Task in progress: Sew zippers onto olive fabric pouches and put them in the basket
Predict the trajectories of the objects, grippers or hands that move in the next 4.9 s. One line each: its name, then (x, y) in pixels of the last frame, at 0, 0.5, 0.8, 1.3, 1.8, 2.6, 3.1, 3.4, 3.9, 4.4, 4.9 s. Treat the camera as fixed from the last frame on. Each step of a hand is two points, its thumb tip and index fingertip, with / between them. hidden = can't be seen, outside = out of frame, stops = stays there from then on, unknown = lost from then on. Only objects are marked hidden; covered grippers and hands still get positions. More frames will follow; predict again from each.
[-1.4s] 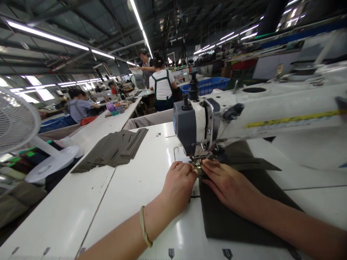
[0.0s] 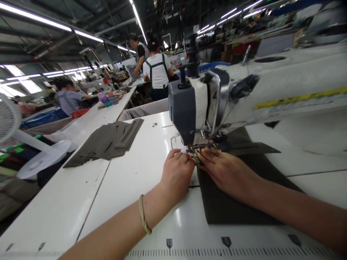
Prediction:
olive fabric pouch with brass zipper: (241, 186) (236, 185) (235, 183) (238, 182) (233, 199) (228, 206) (241, 194) (241, 192) (252, 194) (252, 204) (249, 199)
slotted olive template strip: (236, 151) (231, 146) (230, 145) (227, 147) (221, 195) (232, 158) (206, 195) (212, 198) (217, 206) (215, 204) (215, 202)
left hand: (191, 164)/(194, 165) (191, 160)/(192, 163) (191, 159)/(191, 162) (189, 161)/(190, 162) (195, 205)/(199, 196) (208, 165)/(210, 164) (200, 212)/(200, 213) (194, 180)/(194, 180) (194, 176)/(196, 180) (198, 172)/(202, 170) (198, 172)/(200, 170)
right hand: (203, 164)/(197, 156) (206, 158)/(197, 160) (204, 157)/(196, 159) (211, 158)/(207, 154) unknown

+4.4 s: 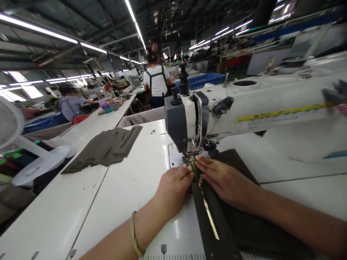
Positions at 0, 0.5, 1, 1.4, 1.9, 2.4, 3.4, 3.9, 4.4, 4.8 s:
olive fabric pouch with brass zipper: (241, 209) (239, 205) (235, 192) (235, 187) (236, 193) (226, 178) (228, 173) (225, 163) (224, 164) (222, 160)
slotted olive template strip: (208, 209) (209, 207) (203, 202) (204, 200) (206, 202) (201, 186) (196, 177) (192, 168) (193, 170) (191, 166)
left hand: (193, 178)/(196, 177) (193, 178)/(195, 177) (194, 194)/(198, 187) (195, 197)/(198, 193) (194, 193)/(200, 187) (192, 179)/(195, 174) (192, 189)/(197, 185) (190, 177)/(195, 173) (190, 187)/(195, 187) (190, 182)/(193, 182)
right hand: (205, 175)/(195, 164) (203, 172)/(193, 163) (216, 242)/(205, 213) (214, 214)/(205, 212) (204, 180)/(196, 169) (198, 166)/(194, 162) (205, 192)/(194, 180) (201, 181)/(191, 169) (208, 185)/(194, 181) (206, 179)/(194, 176)

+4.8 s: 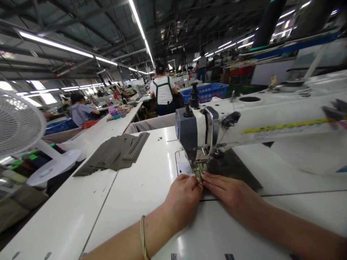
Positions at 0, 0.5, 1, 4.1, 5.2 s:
olive fabric pouch with brass zipper: (230, 169) (227, 163) (227, 163) (250, 201) (240, 195)
slotted olive template strip: (200, 173) (198, 169) (199, 172) (227, 173) (232, 165)
left hand: (199, 189)/(202, 190) (196, 180)/(198, 179) (197, 178)/(197, 182) (199, 187)/(200, 183) (196, 175)/(198, 178)
right hand: (216, 187)/(203, 183) (209, 176)/(200, 174) (212, 174)/(201, 173) (228, 156)/(232, 159) (206, 171)/(200, 172)

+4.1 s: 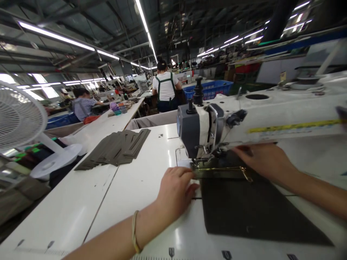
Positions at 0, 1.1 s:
olive fabric pouch with brass zipper: (249, 201) (240, 194)
slotted olive template strip: (228, 172) (233, 164)
left hand: (199, 185)/(200, 181) (196, 173)/(198, 175)
right hand: (230, 155)/(234, 158) (207, 169)/(201, 170)

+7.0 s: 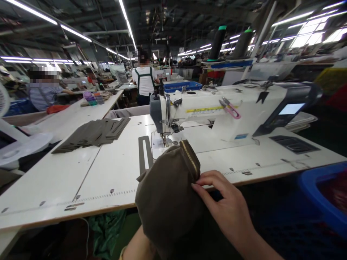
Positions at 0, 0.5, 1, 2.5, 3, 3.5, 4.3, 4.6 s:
olive fabric pouch with brass zipper: (168, 195) (212, 216) (225, 150) (198, 164) (193, 165) (188, 166) (191, 162) (191, 159)
slotted olive template strip: (145, 155) (145, 155) (145, 155) (145, 155) (149, 183) (173, 174) (174, 171) (173, 170)
right hand: (197, 185)/(198, 189) (232, 194)/(231, 195) (236, 186)/(227, 177) (184, 158)/(178, 148) (179, 159)/(174, 150) (177, 161)/(171, 152) (178, 158)/(170, 149) (173, 160)/(167, 148)

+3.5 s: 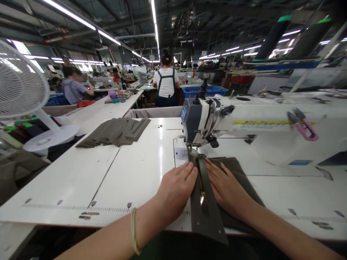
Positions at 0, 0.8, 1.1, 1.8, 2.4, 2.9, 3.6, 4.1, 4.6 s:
olive fabric pouch with brass zipper: (228, 194) (229, 188) (230, 183) (229, 186) (227, 187) (221, 172) (219, 166) (220, 169) (220, 172)
slotted olive template strip: (203, 199) (205, 194) (203, 192) (200, 190) (202, 190) (198, 179) (198, 173) (198, 175) (198, 179)
left hand: (191, 183)/(198, 173) (194, 177)/(198, 170) (195, 176)/(199, 167) (196, 177)/(201, 168) (193, 176)/(198, 171) (191, 164)/(193, 161) stops
right hand: (208, 181)/(198, 167) (210, 178)/(200, 164) (203, 179)/(196, 162) (206, 176)/(198, 161) (211, 180)/(199, 165) (205, 168)/(195, 157) (208, 170)/(197, 154) (207, 170)/(196, 157) (206, 169)/(195, 158)

